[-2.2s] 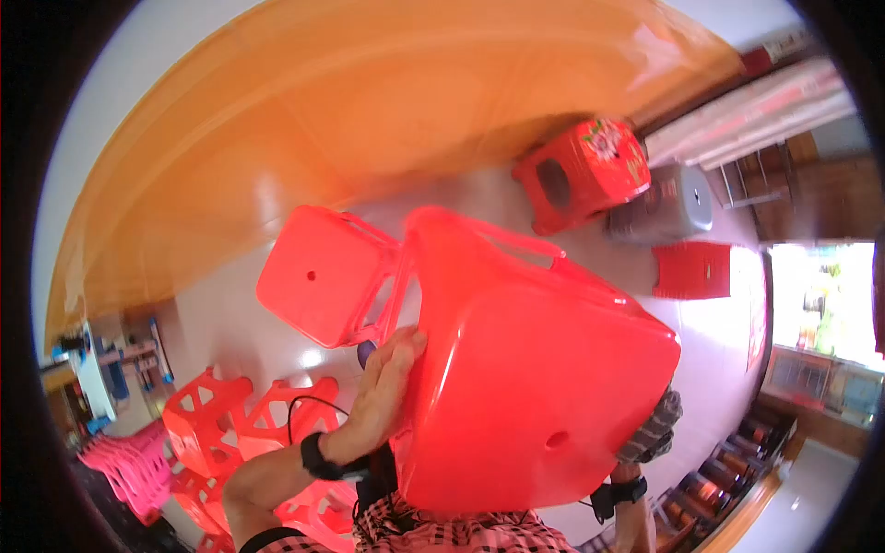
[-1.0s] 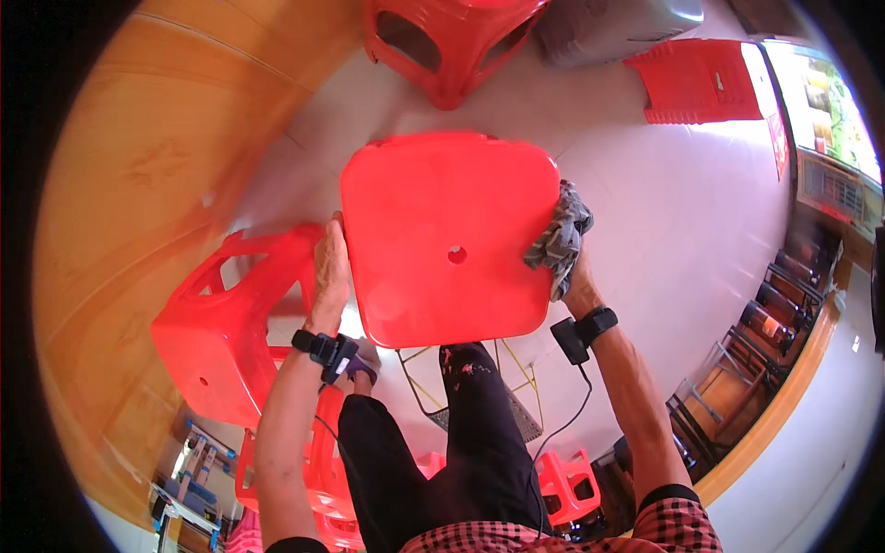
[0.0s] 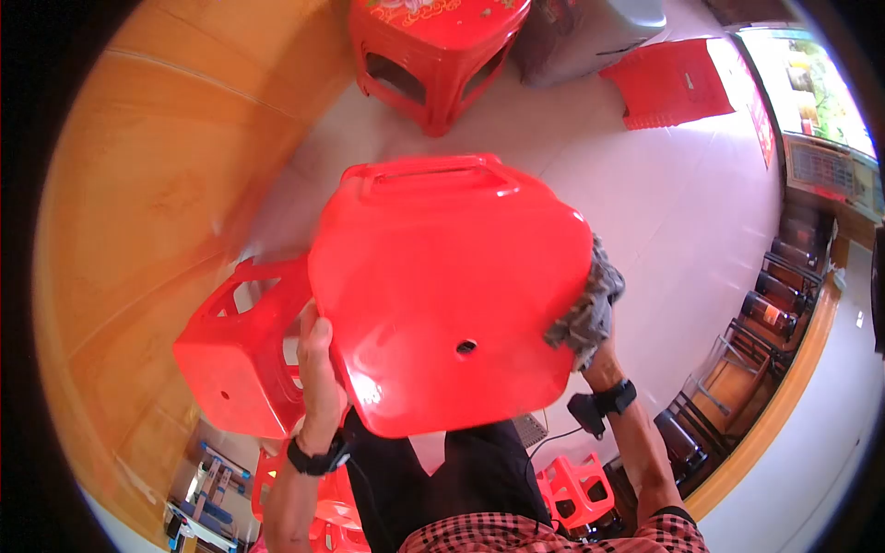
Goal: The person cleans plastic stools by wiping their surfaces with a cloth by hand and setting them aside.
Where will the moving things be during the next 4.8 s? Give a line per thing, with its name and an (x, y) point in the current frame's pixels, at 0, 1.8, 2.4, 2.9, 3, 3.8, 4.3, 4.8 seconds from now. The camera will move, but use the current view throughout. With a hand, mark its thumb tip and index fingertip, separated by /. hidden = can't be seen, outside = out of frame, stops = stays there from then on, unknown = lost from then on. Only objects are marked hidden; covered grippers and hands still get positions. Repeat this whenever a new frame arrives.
red plastic stool with flower pattern: (454, 304) (610, 311) (623, 245) (631, 240) stops
plain red plastic stool: (242, 353) (242, 353) (242, 353) (242, 353) (242, 353) (242, 353) (256, 368) (260, 364)
grey striped cloth: (589, 307) (611, 394) (643, 308) (540, 355) (505, 363) (472, 393) (290, 331) (263, 327)
left hand: (316, 314)/(331, 290) (664, 274)/(654, 266) (661, 231)/(645, 194) (605, 415)/(594, 404) (570, 446)/(559, 439) (301, 433)/(311, 423) (253, 418)/(263, 398) (260, 418)/(268, 398)
right hand: (607, 287)/(576, 293) (623, 387)/(605, 372) (654, 321)/(634, 310) (560, 373)/(535, 369) (541, 383)/(514, 383) (495, 396)/(488, 394) (316, 350)/(294, 328) (243, 309)/(251, 329)

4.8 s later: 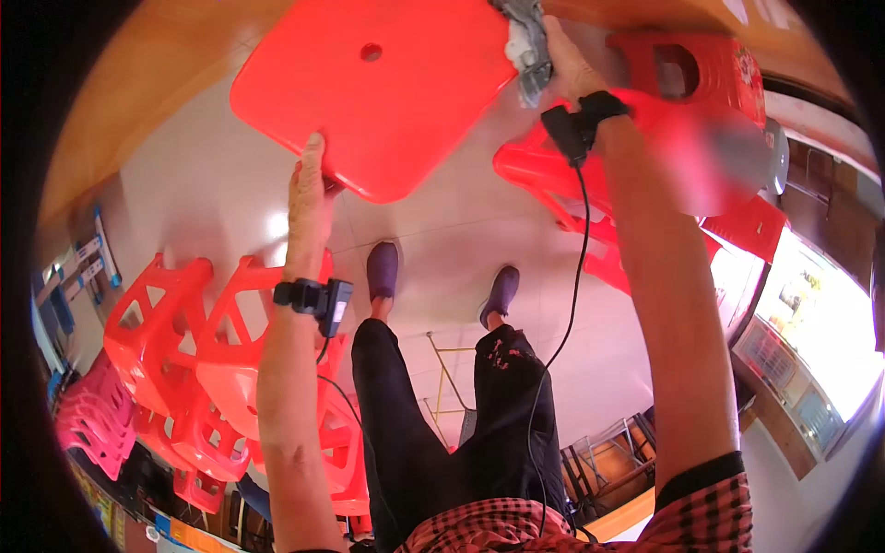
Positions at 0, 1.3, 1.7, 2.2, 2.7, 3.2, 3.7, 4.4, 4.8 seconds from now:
plain red plastic stool: (373, 83) (402, 237) (439, 316) (513, 402) (604, 439) (625, 435) (616, 394) (612, 378) (608, 372)
grey striped cloth: (526, 44) (547, 201) (601, 294) (600, 402) (605, 451) (613, 458) (635, 423) (640, 407) (634, 403)
left hand: (312, 133)/(331, 130) (268, 208)/(265, 193) (203, 336)/(236, 289) outside/(329, 467) (622, 552)/(571, 457) (674, 467)/(671, 427) (641, 398)/(628, 385) (642, 392)/(626, 385) (599, 379)/(587, 371)
right hand: (543, 13)/(516, 29) (531, 226)/(533, 211) (569, 337)/(589, 298) (594, 420)/(574, 405) (625, 427)/(604, 409) (628, 441)/(620, 428) (642, 418)/(635, 413) (648, 402)/(643, 401) (637, 397)/(633, 395)

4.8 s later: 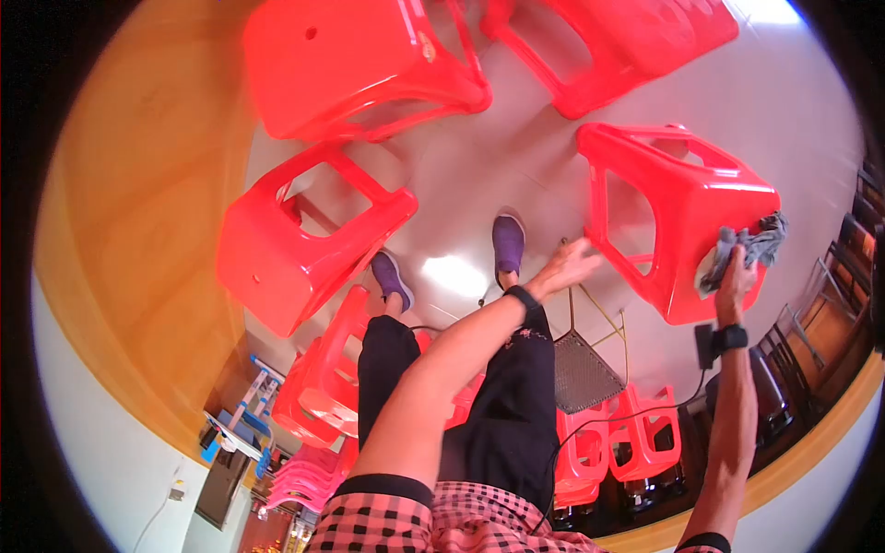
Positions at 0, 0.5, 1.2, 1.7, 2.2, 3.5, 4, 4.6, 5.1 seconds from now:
plain red plastic stool: (684, 221) (642, 230) stops
red plastic stool with faint cartoon print: (307, 238) (307, 238) (300, 263) (334, 289) (390, 271) (423, 201) (436, 200) (435, 203) (455, 199)
grey striped cloth: (743, 253) (407, 236) (298, 224) (373, 285) (469, 263) (415, 208) (431, 204) (431, 206) (381, 267)
left hand: (604, 256)/(589, 251) (355, 342)/(361, 344) (245, 304)/(258, 288) (262, 326)/(273, 314) (276, 280)/(300, 269) (314, 226)/(338, 224) (324, 236)/(347, 234) (319, 238)/(341, 235) (321, 289)/(327, 275)
right hand: (738, 240)/(739, 238) (408, 240)/(409, 236) (273, 234)/(281, 226) (352, 300)/(355, 277) (445, 272)/(449, 238) (369, 215)/(383, 195) (390, 213)/(400, 191) (393, 227)/(398, 210) (395, 314)/(377, 301)

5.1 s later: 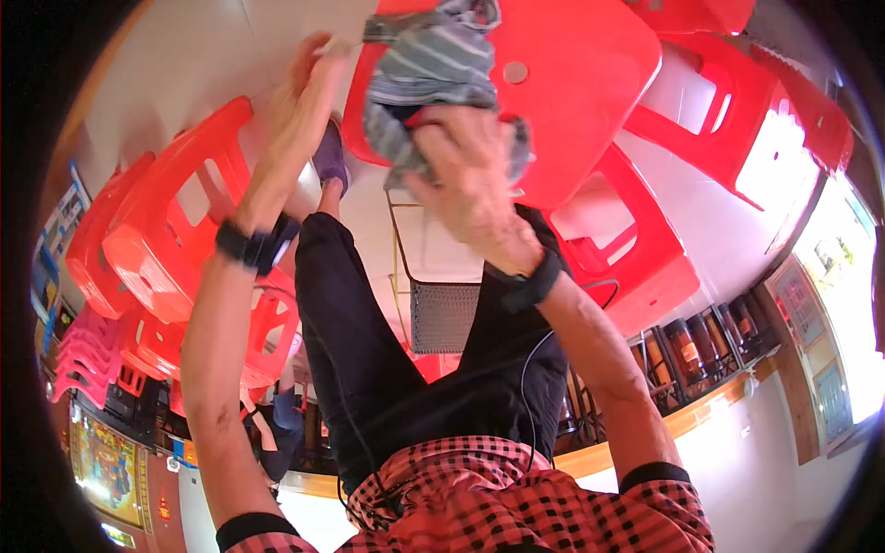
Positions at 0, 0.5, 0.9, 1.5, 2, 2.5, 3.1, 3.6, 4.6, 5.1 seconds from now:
red plastic stool with faint cartoon print: (519, 97) (519, 97) (519, 97) (519, 97) (519, 97) (519, 97) (519, 97) (500, 46) (497, 42) (513, 48)
grey striped cloth: (440, 94) (467, 98) (467, 98) (467, 98) (467, 98) (467, 98) (467, 98) (481, 92) (491, 131) (587, 7)
small metal folding stool with mesh seat: (442, 304) (431, 307) (425, 310) (415, 304) (438, 277) stops
left hand: (329, 52)/(326, 43) (344, 252)/(344, 245) (321, 212)/(327, 211) (375, 183)/(380, 181) (414, 211)/(422, 197) (473, 266)/(485, 248) (478, 321)/(482, 302) (358, 86)/(339, 51) (360, 79)/(356, 47) (365, 86)/(366, 63)
right hand: (418, 170)/(421, 136) (421, 284)/(427, 264) (405, 303)/(419, 289) (391, 289)/(399, 275) (468, 220)/(469, 190) (472, 213)/(466, 192) (472, 256)/(463, 245) (436, 133)/(415, 105) (488, 192)/(478, 175) outside

